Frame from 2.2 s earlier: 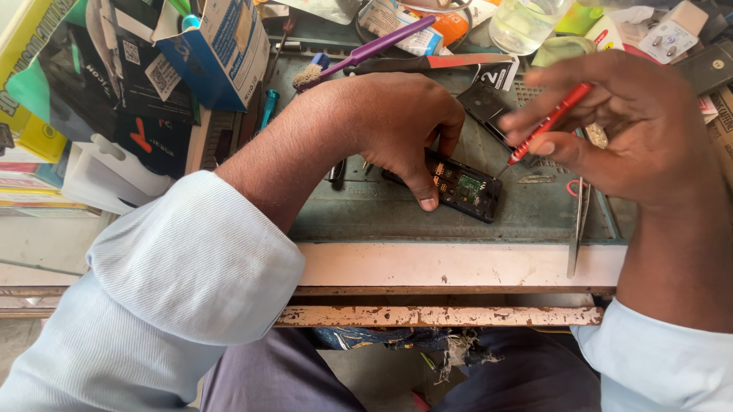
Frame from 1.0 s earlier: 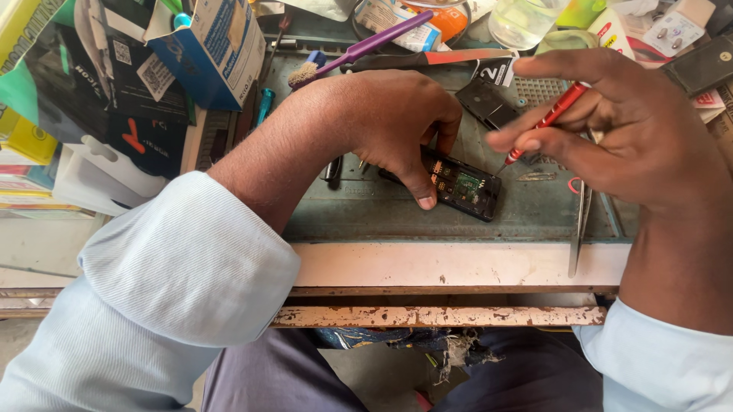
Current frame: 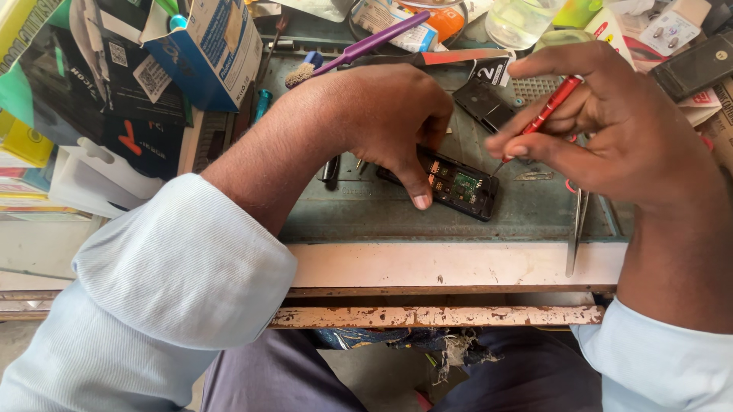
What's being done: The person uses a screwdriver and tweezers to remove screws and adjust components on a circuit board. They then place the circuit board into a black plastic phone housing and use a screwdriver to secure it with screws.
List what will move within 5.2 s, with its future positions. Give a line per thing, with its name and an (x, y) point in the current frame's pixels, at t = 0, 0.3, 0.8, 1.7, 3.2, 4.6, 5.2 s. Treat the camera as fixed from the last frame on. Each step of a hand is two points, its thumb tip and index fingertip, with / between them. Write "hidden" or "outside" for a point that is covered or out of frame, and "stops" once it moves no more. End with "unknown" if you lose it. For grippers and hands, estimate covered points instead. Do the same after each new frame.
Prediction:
red precision screwdriver: (541, 119) (542, 123) (540, 119) (547, 122) (546, 113) (624, 183) (633, 179)
left hand: (416, 210)/(420, 146) (418, 210)/(414, 146) (417, 210)/(415, 143) (414, 210)/(417, 142) (416, 211)/(418, 143) (421, 215)/(423, 151) (462, 170)/(424, 153)
right hand: (520, 144)/(518, 65) (526, 145)/(520, 73) (525, 144)/(522, 68) (518, 150)/(512, 78) (524, 139)/(528, 53) (587, 182)/(700, 114) (598, 179)/(679, 123)

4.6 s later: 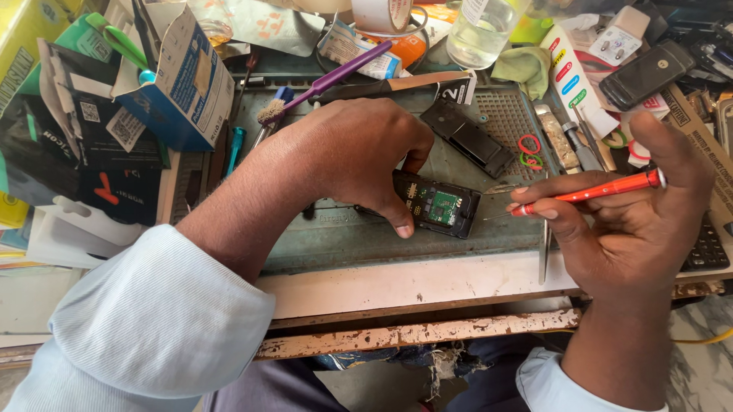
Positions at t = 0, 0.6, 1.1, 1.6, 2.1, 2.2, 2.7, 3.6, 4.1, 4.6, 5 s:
red precision screwdriver: (582, 195) (592, 190) (593, 188) (591, 181) (481, 101) (455, 101) (479, 94) (491, 93) (493, 92) (504, 87) (510, 84)
tiny silver magnet piece: (411, 157) (411, 157) (411, 157) (411, 157) (411, 157) (411, 157) (411, 157) hidden hidden (439, 139) (441, 136)
left hand: (400, 237)/(397, 174) (435, 190)/(399, 175) (465, 114)/(413, 180) (462, 128)/(408, 184) (400, 136)/(403, 128) (394, 138)/(400, 129) (405, 160)/(405, 142) (416, 132)/(419, 129) (428, 139)/(427, 141) (428, 137)/(426, 138) (424, 139)/(427, 144)
right hand: (551, 195)/(639, 130) (559, 191)/(626, 136) (556, 183)/(551, 184) (562, 181)/(646, 129) (461, 125)/(483, 25) (440, 124)/(452, 26) (453, 111)/(495, 30) (466, 104)/(514, 30) (466, 102)/(514, 30) (479, 96)/(530, 30) (487, 93)/(542, 28)

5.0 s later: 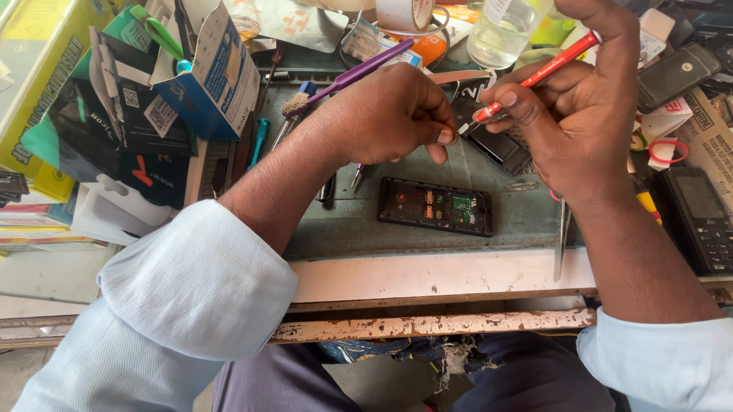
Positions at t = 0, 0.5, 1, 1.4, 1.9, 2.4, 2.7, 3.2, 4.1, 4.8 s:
red precision screwdriver: (533, 80) (539, 78) (533, 77) (525, 81) (540, 74) (540, 74) (542, 73) (539, 77) (537, 82) (487, 132)
tiny silver magnet piece: (463, 128) (466, 125) (464, 121) (459, 124) (465, 116) (465, 117) (465, 115) (466, 121) (464, 124) (461, 164)
left hand: (444, 135)/(446, 140) (450, 133)/(450, 138) (434, 141)/(429, 135) (442, 157)/(434, 138) (451, 136)/(453, 125) (452, 135)/(454, 126) (453, 135)/(456, 126) (455, 137)/(454, 130) (443, 136)/(439, 128) (412, 161)/(410, 158)
right hand: (509, 89)/(568, 24) (515, 84)/(579, 21) (512, 82)/(570, 24) (500, 88)/(553, 26) (517, 79)/(575, 28) (516, 79)/(578, 26) (515, 82)/(581, 26) (514, 84)/(573, 30) (513, 85)/(569, 34) (462, 153)/(493, 76)

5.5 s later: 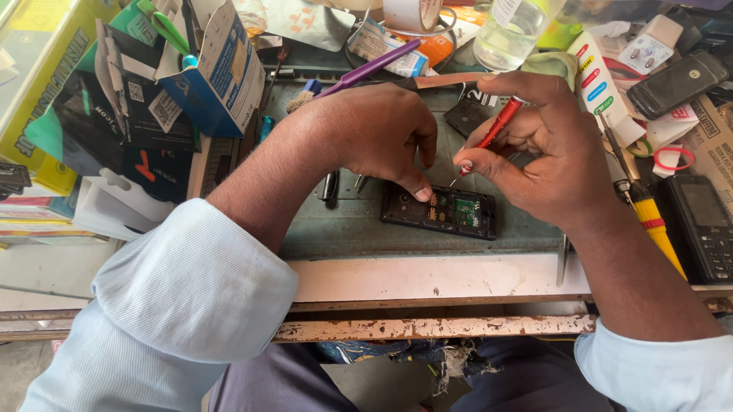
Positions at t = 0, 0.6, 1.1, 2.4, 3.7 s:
red precision screwdriver: (488, 138) (485, 147) (485, 146) (491, 142) (514, 119)
tiny silver magnet piece: (465, 169) (463, 173) (453, 185) (457, 186) hidden
left hand: (422, 202)/(418, 164) (419, 204)/(415, 161) (420, 205)/(419, 163) (423, 205)/(421, 162) (443, 189)/(437, 168)
right hand: (465, 160)/(492, 87) (474, 169)/(477, 104) (473, 161)/(480, 86) (478, 160)/(488, 76) (508, 127)/(542, 41)

